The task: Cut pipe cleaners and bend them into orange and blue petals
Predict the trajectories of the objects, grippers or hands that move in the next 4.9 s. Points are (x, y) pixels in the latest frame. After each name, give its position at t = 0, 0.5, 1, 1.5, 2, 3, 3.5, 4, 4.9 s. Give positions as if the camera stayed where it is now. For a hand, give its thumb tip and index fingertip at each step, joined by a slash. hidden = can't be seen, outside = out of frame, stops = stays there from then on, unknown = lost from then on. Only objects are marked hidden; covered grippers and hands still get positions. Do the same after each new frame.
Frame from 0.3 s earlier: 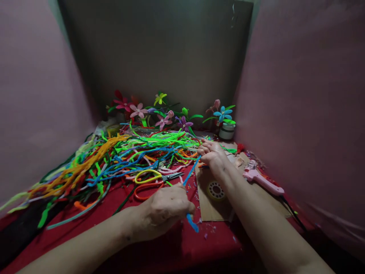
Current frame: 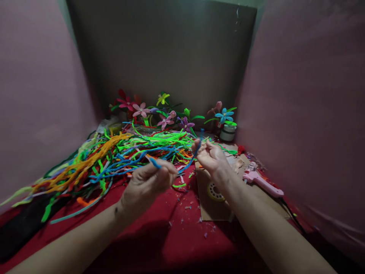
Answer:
blue pipe cleaner: (181, 172) (153, 167) (147, 161) (163, 163) (161, 166) (159, 163) (154, 160) (152, 153) (160, 156)
left hand: (169, 172)/(177, 176) (119, 135)/(131, 139) (130, 137)/(139, 138) (144, 143)/(150, 144) (159, 152)/(162, 152) (155, 149)/(158, 155) (151, 146)/(157, 156) (168, 162)/(166, 170) (170, 166)/(167, 173)
right hand: (202, 141)/(199, 138) (184, 171)/(179, 165) (170, 166)/(168, 165) (177, 161)/(176, 159) (167, 177)/(163, 178) (169, 173)/(165, 176) (163, 172)/(163, 181) (172, 168)/(167, 174) (168, 175)/(168, 180)

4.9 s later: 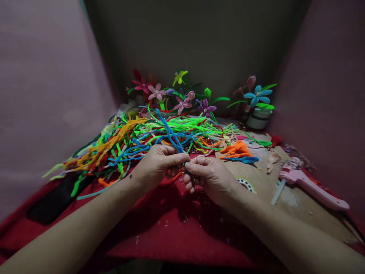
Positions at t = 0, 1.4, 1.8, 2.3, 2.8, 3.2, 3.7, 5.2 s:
blue pipe cleaner: (176, 142) (186, 151) (187, 156) (182, 171) (185, 152) (190, 149) (191, 154) (184, 163)
left hand: (188, 155)/(184, 162) (185, 160)/(190, 163) (185, 166)/(186, 168) (189, 166)/(177, 173) (189, 165)/(187, 170) (191, 157)/(183, 165) (186, 160)/(185, 164) (183, 164)/(175, 172)
right hand: (186, 165)/(185, 170) (192, 164)/(192, 167) (190, 168)/(193, 174) (196, 173)/(192, 179) (193, 169)/(190, 179) (191, 164)/(188, 172) (189, 166)/(188, 171) (193, 161)/(191, 169)

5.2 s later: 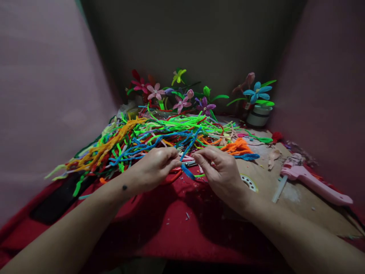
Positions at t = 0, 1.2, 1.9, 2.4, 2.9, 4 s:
blue pipe cleaner: (184, 161) (189, 178) (192, 178) (191, 179) (190, 182) (204, 158)
left hand: (183, 162)/(176, 169) (189, 159)/(184, 168) (191, 158)/(189, 162) (193, 159)/(188, 165) (194, 160)/(187, 168) (201, 170)/(199, 173)
right hand: (193, 159)/(191, 167) (185, 168)/(191, 175) (183, 170)/(185, 179) (183, 174)/(188, 184) (183, 174)/(190, 181) (198, 154)/(204, 157)

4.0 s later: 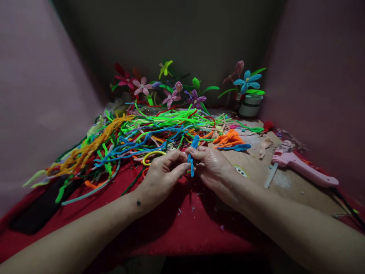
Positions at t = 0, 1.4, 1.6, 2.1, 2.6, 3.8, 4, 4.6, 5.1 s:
blue pipe cleaner: (193, 152) (183, 154) (180, 153) (178, 157) (179, 160) (181, 155) (182, 152) (186, 151) (186, 151)
left hand: (190, 164)/(188, 168) (177, 160)/(181, 157) (174, 159)/(176, 161) (172, 168)/(169, 173) (174, 169)/(172, 173) (177, 158)/(176, 146) (186, 165)/(183, 158) (184, 177)/(174, 175) (185, 162)/(183, 158)
right hand: (186, 148)/(193, 151) (183, 158)/(183, 160) (181, 161)/(178, 162) (183, 164)/(174, 165) (183, 167)/(172, 167) (180, 154)/(180, 158) (180, 151)/(184, 156) (185, 148)/(191, 154) (183, 149)/(189, 156)

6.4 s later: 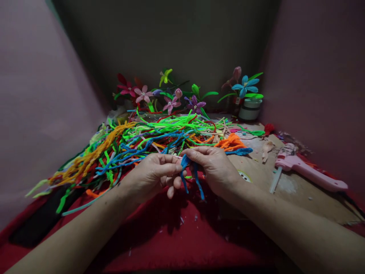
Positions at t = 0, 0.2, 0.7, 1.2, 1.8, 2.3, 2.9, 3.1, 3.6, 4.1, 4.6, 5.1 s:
blue pipe cleaner: (188, 165) (181, 155) (181, 151) (183, 153) (183, 153) (183, 157) (184, 158) (183, 159) (183, 159) (184, 162) (184, 162) (187, 158)
left hand: (186, 169)/(186, 172) (179, 159)/(177, 163) (179, 160)/(175, 163) (181, 164)/(177, 164) (180, 165)/(177, 167) (179, 167)/(176, 168) (180, 168)/(179, 169) (179, 171)/(179, 172) (181, 169)/(180, 171) (181, 173)/(180, 174) (181, 172)/(181, 169) (185, 167)/(185, 165)
right hand: (185, 152)/(185, 160) (179, 162)/(183, 172) (185, 153)/(187, 156) (188, 158)/(196, 167) (186, 158)/(194, 165) (182, 166)/(180, 167) (187, 164)/(185, 167) (186, 166)/(186, 171) (188, 164)/(186, 167) (186, 168)/(187, 176) (185, 169)/(186, 175) (183, 164)/(185, 167)

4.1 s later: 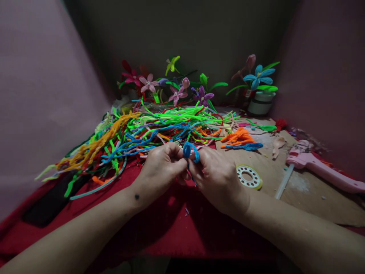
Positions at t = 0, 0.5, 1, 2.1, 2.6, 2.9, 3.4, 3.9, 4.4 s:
blue pipe cleaner: (190, 152) (191, 152) (194, 149) (198, 156) (193, 156) (194, 157) (196, 159) (197, 158) (190, 148)
left hand: (187, 163)/(186, 164) (187, 163)/(187, 159) (192, 158)/(191, 156) (185, 169)/(179, 170) (193, 159)/(191, 161) (196, 163)/(188, 161) (189, 159)/(190, 164) (190, 161)/(193, 163) (186, 157)/(187, 161)
right hand: (193, 159)/(193, 167) (192, 159)/(193, 166) (189, 155)/(192, 158) (197, 140)/(200, 147) (191, 147)/(193, 151) (192, 149)/(192, 150) (194, 149)/(197, 151) (194, 148)/(196, 153) (188, 154)/(191, 158)

